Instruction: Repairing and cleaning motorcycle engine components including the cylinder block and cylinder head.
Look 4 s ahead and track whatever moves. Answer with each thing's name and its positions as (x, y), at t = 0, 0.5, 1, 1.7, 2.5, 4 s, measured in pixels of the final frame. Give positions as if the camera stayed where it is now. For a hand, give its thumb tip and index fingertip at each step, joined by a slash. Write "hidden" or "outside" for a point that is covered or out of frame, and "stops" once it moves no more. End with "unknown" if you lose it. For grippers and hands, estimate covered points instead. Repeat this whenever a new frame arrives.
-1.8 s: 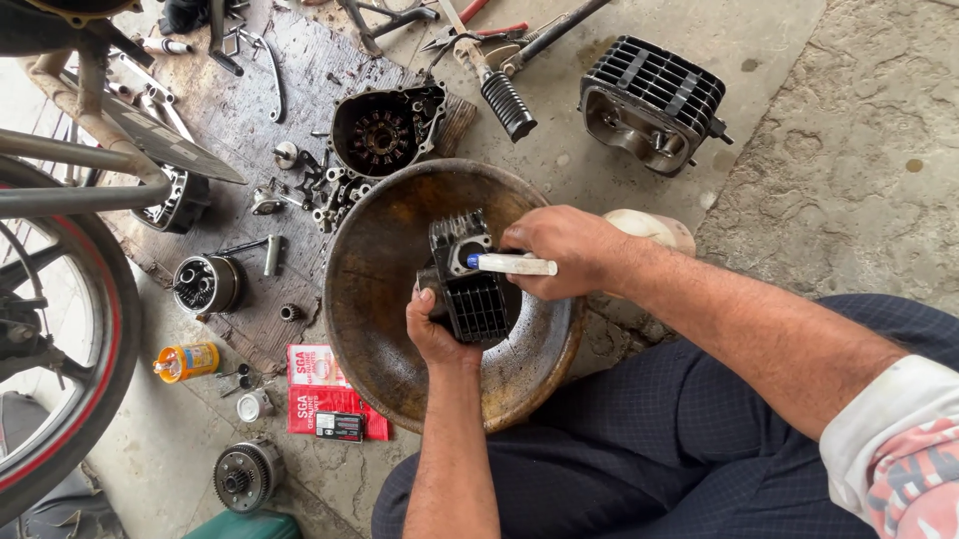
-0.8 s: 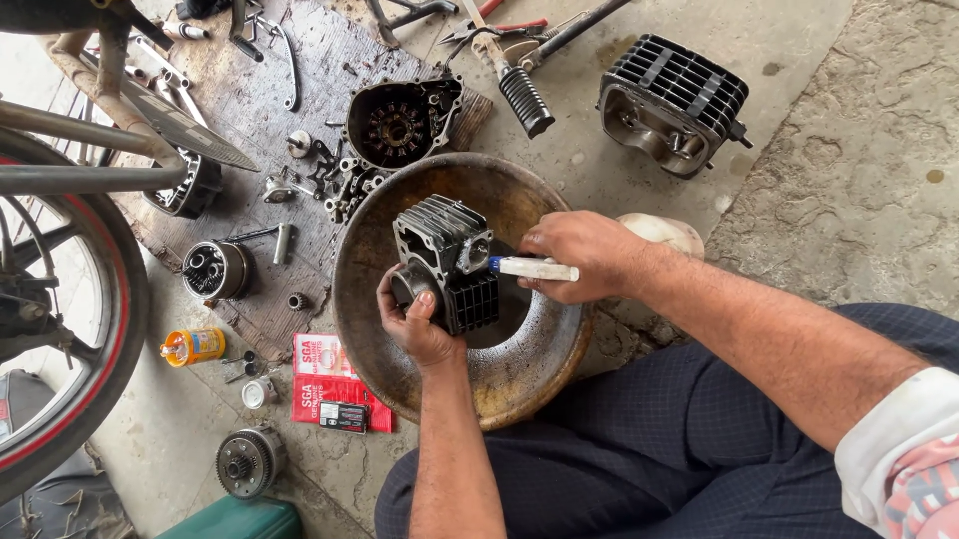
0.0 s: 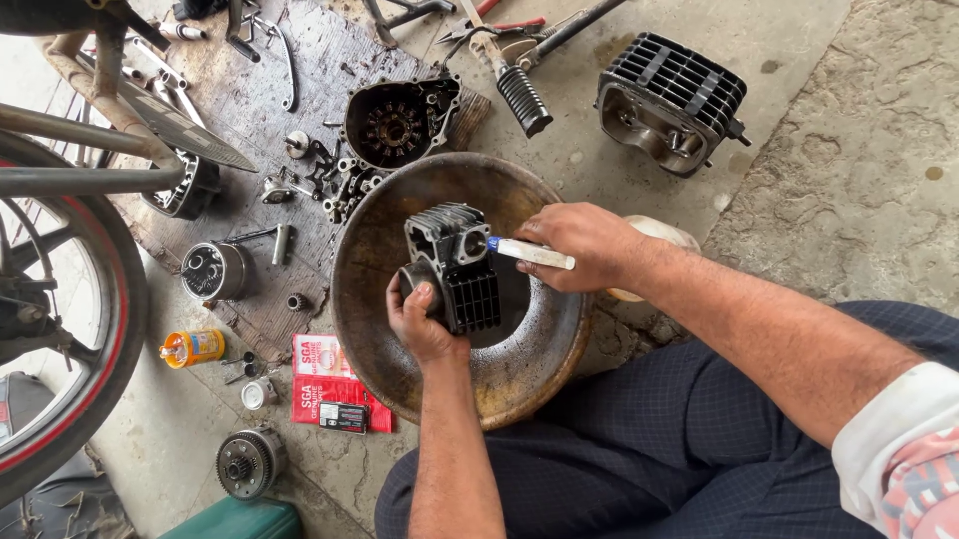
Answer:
white spray bottle with blue nozzle: (554, 258) (560, 254) (563, 258) (568, 260) (565, 256) (565, 279)
left hand: (426, 292)/(407, 266) (436, 290)/(414, 266) (443, 287)/(411, 266) (431, 291)/(403, 271) (434, 292)/(399, 272) (402, 289)/(424, 255)
right hand: (528, 270)/(521, 243) (531, 262)/(531, 240) (535, 271)/(536, 254) (536, 278)/(522, 252) (528, 271)/(540, 259) (533, 305)/(518, 285)

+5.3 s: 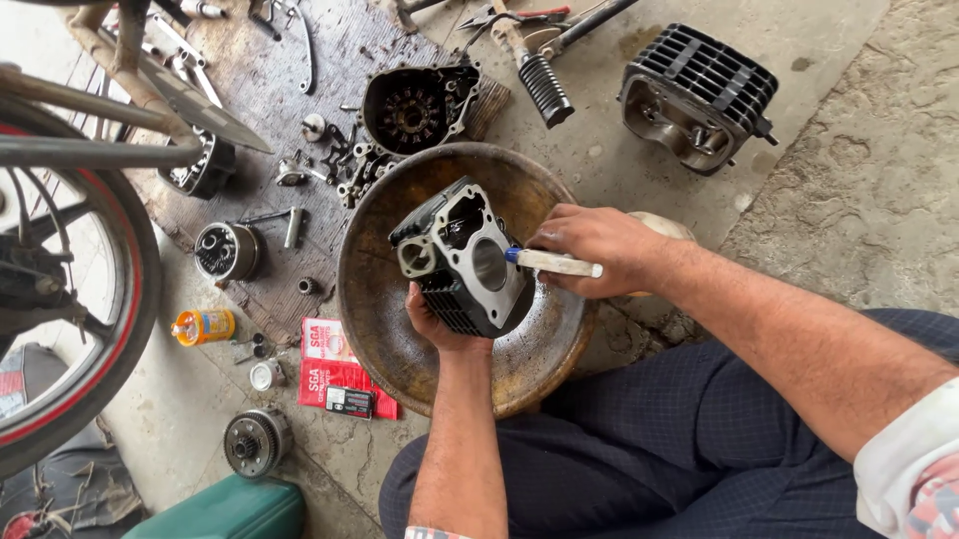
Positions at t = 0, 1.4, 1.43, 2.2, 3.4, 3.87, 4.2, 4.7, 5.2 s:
black finned cylinder block: (463, 258) (480, 269) (476, 269) (474, 273) (478, 266) (484, 263) (478, 265) (455, 270) (463, 270)
white spray bottle with blue nozzle: (578, 266) (581, 243) (580, 243) (583, 240) (583, 245) (583, 232) (590, 229) (578, 248) (572, 246)
left hand: (412, 286)/(438, 240) (429, 281)/(460, 242) (428, 282)/(458, 243) (433, 293)/(445, 228) (432, 278)/(458, 242) (425, 269)/(469, 233) (439, 273)/(472, 244) (441, 261)/(456, 236) (405, 291)/(437, 243)
right hand: (547, 280)/(530, 250) (561, 256)/(547, 225) (560, 256)/(547, 223) (544, 264)/(557, 254) (544, 262)/(536, 243) (554, 244)/(539, 218) (552, 248)/(540, 227) (559, 265)/(537, 241) (561, 261)/(543, 235)

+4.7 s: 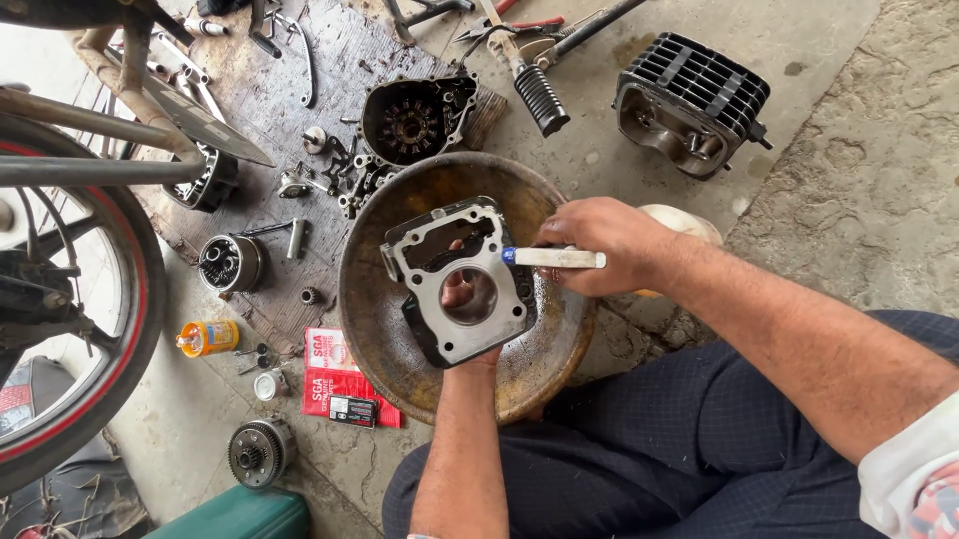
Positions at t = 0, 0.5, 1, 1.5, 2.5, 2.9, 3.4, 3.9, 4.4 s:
black finned cylinder block: (458, 281) (467, 281) (471, 287) (468, 289) (447, 282) (444, 281) stops
white spray bottle with blue nozzle: (580, 259) (574, 256) (577, 256) (578, 255) (570, 295) stops
left hand: (445, 272)/(460, 248) (409, 303)/(441, 255) (416, 299)/(445, 264) (414, 301)/(445, 270) (397, 301)/(426, 265) (394, 300)/(422, 261) (392, 303)/(419, 263) (394, 302)/(421, 263) (385, 304)/(416, 248)
right hand: (561, 275)/(540, 252) (563, 272)/(546, 246) (564, 268)/(562, 258) (561, 269)/(561, 255) (552, 311)/(539, 295) (546, 309)/(540, 296) stops

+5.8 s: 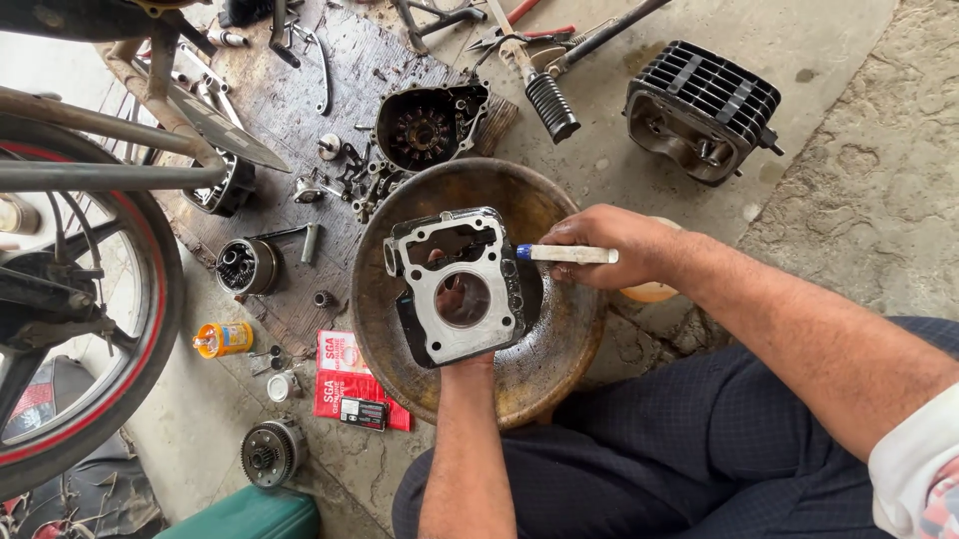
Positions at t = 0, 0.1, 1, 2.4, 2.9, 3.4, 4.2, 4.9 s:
black finned cylinder block: (456, 284) (455, 284) (443, 284) (439, 274) (445, 261) (445, 261) (457, 261) (454, 262)
white spray bottle with blue nozzle: (592, 255) (593, 254) (584, 265) (571, 280) (572, 310) (574, 300) (576, 295) (570, 301)
left hand: (441, 286)/(439, 252) (439, 286)/(440, 253) (427, 292)/(458, 259) (420, 284)/(451, 250) (396, 297)/(445, 236) (411, 302)/(428, 257) (456, 291)/(427, 256) (423, 296)/(440, 252)
right hand: (557, 281)/(535, 261) (556, 281)/(528, 253) (557, 287)/(535, 265) (549, 297)/(533, 277) (550, 326)/(543, 304) (547, 313)/(531, 286) (549, 310)/(530, 279) (547, 313)/(539, 290)

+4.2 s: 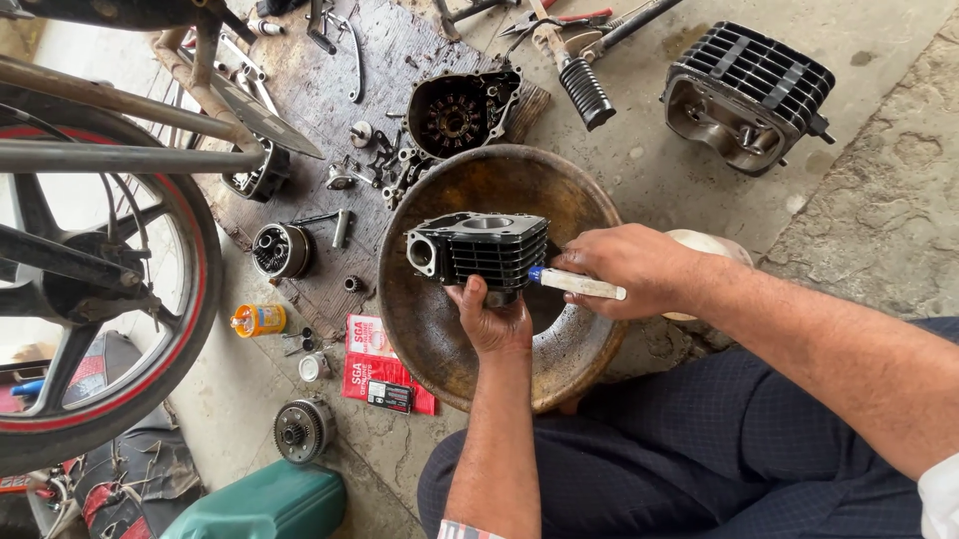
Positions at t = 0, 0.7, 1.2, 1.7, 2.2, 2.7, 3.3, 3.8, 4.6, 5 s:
black finned cylinder block: (479, 252) (476, 252) (468, 256) (497, 264) (513, 246) (515, 255) (479, 301) (486, 298) stops
white spray bottle with blue nozzle: (601, 287) (594, 293) (611, 260) (634, 226) (629, 229) (624, 249) (638, 269) (621, 295) (620, 287) (619, 305)
left hand: (479, 282)/(450, 246) (445, 287)/(462, 241) (418, 304)/(441, 235) (443, 302)/(470, 238) (463, 260)/(488, 241) (523, 273)/(493, 246) (470, 288)/(485, 245) (476, 287)/(489, 246) (450, 335)/(460, 300) (452, 338)/(460, 303)
right hand: (573, 303)/(554, 271) (571, 306)/(563, 281) (577, 278)/(558, 252) (584, 257)/(568, 218) (581, 261)/(573, 218) (580, 268)/(578, 224) (604, 301)/(562, 275) (583, 318)/(565, 294) (585, 309)/(572, 295) (582, 327)/(574, 303)

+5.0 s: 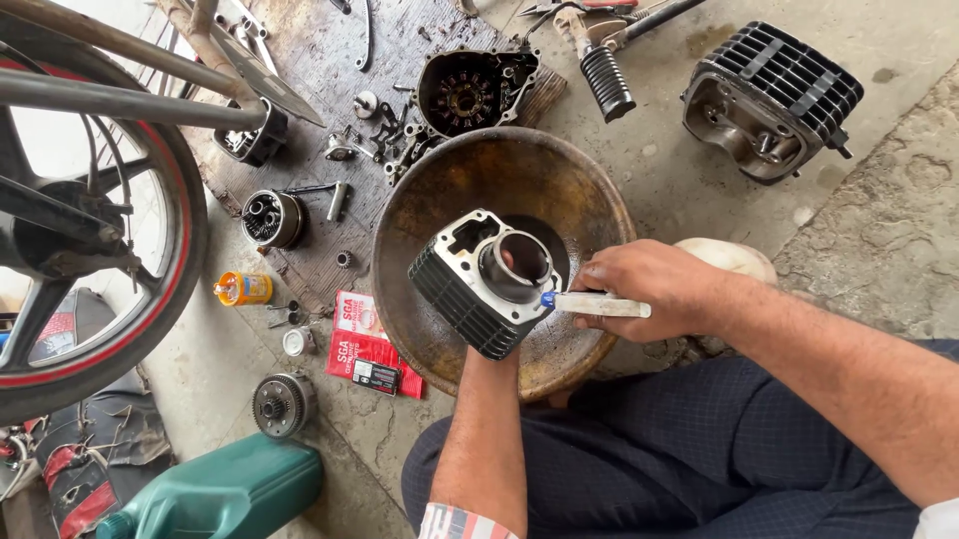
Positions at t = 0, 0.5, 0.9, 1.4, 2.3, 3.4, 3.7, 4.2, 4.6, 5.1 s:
black finned cylinder block: (484, 283) (498, 287) (498, 286) (494, 286) (504, 301) (469, 301) (462, 299) (470, 291) (469, 291) (481, 275)
white spray bottle with blue nozzle: (620, 307) (622, 312) (613, 320) (611, 316) (632, 293) (630, 306) (626, 300) (624, 291) (630, 285) (622, 276)
left hand: (445, 325)/(456, 290) (456, 323)/(465, 288) (464, 327)/(473, 291) (474, 325)/(482, 290) (507, 297)/(514, 249) (475, 292)/(491, 239) (464, 276)/(481, 241) (475, 267)/(488, 236) (472, 264)/(501, 244) (481, 255)/(503, 241)
right hand: (582, 326)/(575, 301) (586, 331)/(581, 306) (576, 336)/(563, 306) (572, 331)/(566, 304) (599, 311)/(584, 287) (624, 323)/(565, 297) (618, 311)/(578, 289) (610, 312)/(566, 277) (614, 303)/(575, 276) (606, 291)/(566, 260)

